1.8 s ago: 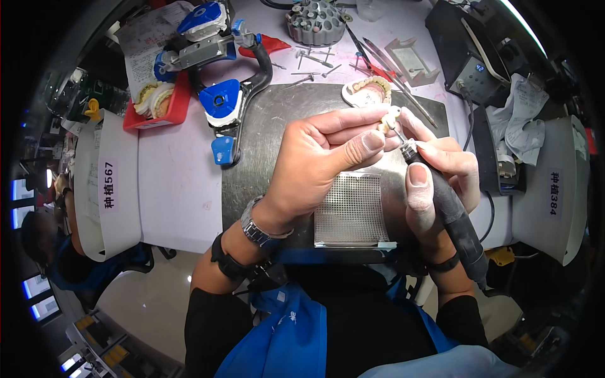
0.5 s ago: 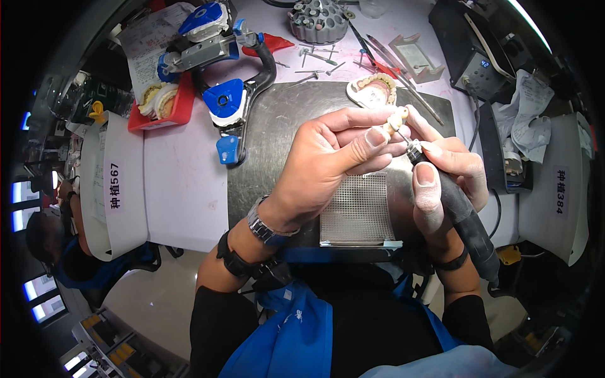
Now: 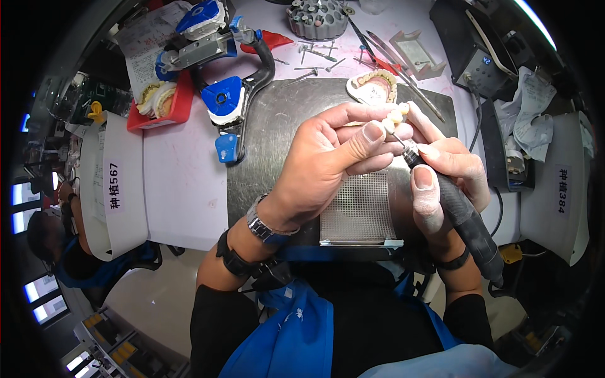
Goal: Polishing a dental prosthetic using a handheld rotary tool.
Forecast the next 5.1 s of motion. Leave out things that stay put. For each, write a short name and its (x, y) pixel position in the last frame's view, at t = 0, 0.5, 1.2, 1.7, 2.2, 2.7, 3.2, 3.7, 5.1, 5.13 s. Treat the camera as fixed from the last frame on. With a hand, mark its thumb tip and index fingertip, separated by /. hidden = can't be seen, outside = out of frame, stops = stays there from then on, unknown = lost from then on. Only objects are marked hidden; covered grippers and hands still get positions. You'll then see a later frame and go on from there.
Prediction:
black handheld rotary tool: (460, 212) (462, 214) (458, 216) (460, 212) (445, 233) (426, 220) (462, 205) (463, 213) (456, 212) (457, 212)
multi-tooth dental bridge: (395, 117) (396, 119) (396, 117) (395, 116) (357, 125) (364, 114) (377, 109) (386, 121) (393, 123) (393, 123)
left hand: (373, 127)/(386, 111) (375, 125)/(387, 110) (373, 121)/(392, 115) (373, 121)/(390, 120) (353, 119)/(355, 104) (348, 123)/(354, 122) (367, 117)/(367, 110) (380, 136)/(380, 126) stops
right hand: (414, 172)/(433, 157) (417, 169)/(438, 154) (410, 178)/(429, 162) (411, 168)/(431, 155) (396, 170)/(422, 155) (388, 171)/(413, 147) (418, 152)/(433, 131) (414, 167)/(432, 146) (411, 171)/(435, 150) (412, 171)/(436, 150)

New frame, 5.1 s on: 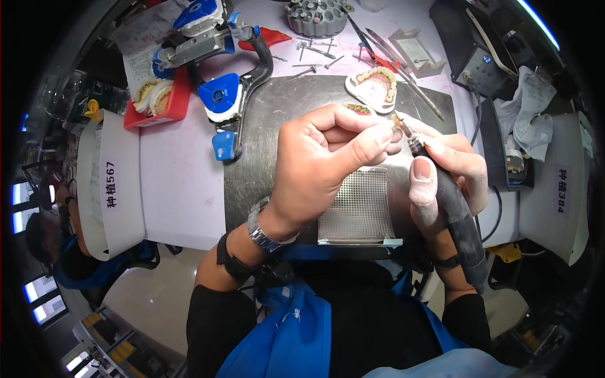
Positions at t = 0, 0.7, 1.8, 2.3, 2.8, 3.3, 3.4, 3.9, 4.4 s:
black handheld rotary tool: (457, 211) (458, 213) (456, 214) (459, 209) (473, 172) (479, 169) (480, 168) (484, 162) (478, 155)
multi-tooth dental bridge: (391, 121) (389, 120) (387, 124) (392, 123) (329, 81) (355, 106) (354, 107) (361, 116) (359, 115)
dental arch model with pink gums: (358, 112) (358, 112) (358, 112) (358, 112) (358, 112) (358, 112) (358, 112) (355, 130) (349, 123)
left hand: (379, 135)/(382, 126) (372, 124)/(380, 125) (382, 141)/(379, 126) (374, 141)/(373, 121) (338, 87)/(334, 78) (353, 109)/(348, 101) (352, 109)/(346, 102) (348, 128)/(339, 92) (334, 106)/(326, 99)
right hand: (411, 170)/(436, 148) (407, 174)/(433, 150) (410, 169)/(430, 153) (417, 163)/(437, 142) (441, 117)/(442, 105) (442, 107)/(444, 100) (443, 107)/(445, 99) (448, 101)/(447, 93) (448, 105)/(443, 94)

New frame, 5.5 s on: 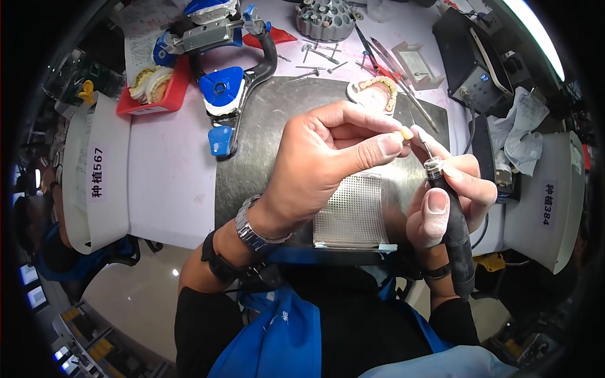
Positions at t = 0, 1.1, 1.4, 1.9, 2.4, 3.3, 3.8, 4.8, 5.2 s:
left hand: (391, 144)/(393, 126) (388, 150)/(394, 135) (387, 151)/(392, 137) (388, 154)/(391, 139) (388, 155)/(390, 141) (389, 153)/(388, 141) (387, 154)/(388, 144) (389, 155)/(391, 141) (386, 152)/(383, 135)
right hand: (431, 200)/(457, 172) (420, 205)/(448, 180) (419, 204)/(449, 179) (431, 202)/(448, 176) (421, 201)/(449, 175) (421, 195)/(445, 173) (425, 205)/(444, 174) (435, 205)/(448, 172) (424, 200)/(450, 177)

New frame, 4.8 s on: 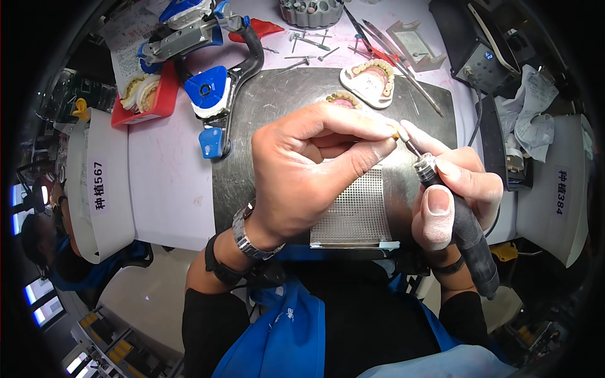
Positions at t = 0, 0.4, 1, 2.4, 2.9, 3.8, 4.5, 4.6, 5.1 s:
black handheld rotary tool: (467, 229) (467, 228) (473, 225) (451, 228) (453, 229) (458, 225) stops
left hand: (382, 147)/(384, 132) (380, 144)/(375, 125) (375, 142)/(377, 125) (381, 138)/(375, 116) (376, 140)/(373, 119) (378, 134)/(376, 112) (375, 133)/(378, 115) stops
right hand: (435, 204)/(451, 164) (424, 198)/(453, 170) (432, 193)/(456, 166) (403, 189)/(437, 164) (406, 189)/(438, 165) (412, 186)/(443, 159) (418, 193)/(452, 164) (418, 197)/(451, 167) (416, 200)/(448, 169)

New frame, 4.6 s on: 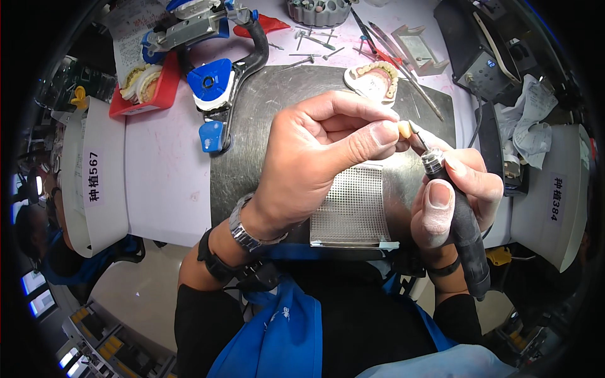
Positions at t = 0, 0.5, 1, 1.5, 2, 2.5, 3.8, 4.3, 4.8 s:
black handheld rotary tool: (464, 226) (464, 228) (457, 233) (452, 236) (453, 235) (460, 228) (461, 226) (458, 228) (463, 225)
right hand: (422, 198)/(454, 170) (419, 201)/(452, 171) (417, 201)/(452, 174) (412, 198)/(444, 173) (409, 200)/(443, 172) (415, 191)/(448, 164) (416, 186)/(449, 163) (416, 198)/(447, 170) (421, 186)/(450, 160)

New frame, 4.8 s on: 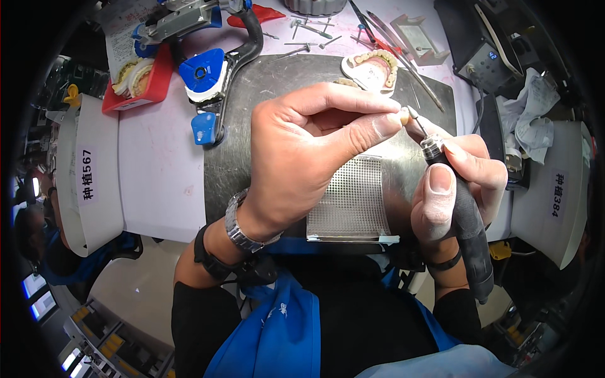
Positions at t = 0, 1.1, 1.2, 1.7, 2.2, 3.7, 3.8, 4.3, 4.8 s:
black handheld rotary tool: (468, 219) (468, 221) (465, 222) (456, 224) (457, 225) (482, 197) (481, 193) (477, 190) (478, 187)
dental arch model with pink gums: (347, 83) (347, 83) (347, 83) (347, 83) (347, 83) (347, 83) (347, 83) (356, 107) (365, 114)
left hand: (386, 128)/(385, 105) (367, 101)/(383, 97) (367, 103)/(382, 99) (379, 111)/(381, 102) (380, 114)/(382, 108) (330, 63)/(324, 54) (340, 72)/(332, 62) (344, 97)/(334, 75) (348, 88)/(343, 84)
right hand: (424, 177)/(455, 151) (421, 196)/(454, 162) (421, 193)/(456, 159) (414, 194)/(448, 165) (408, 192)/(445, 162) (458, 139)/(461, 117) (454, 134)/(457, 113) (446, 133)/(454, 105) (449, 121)/(456, 106)

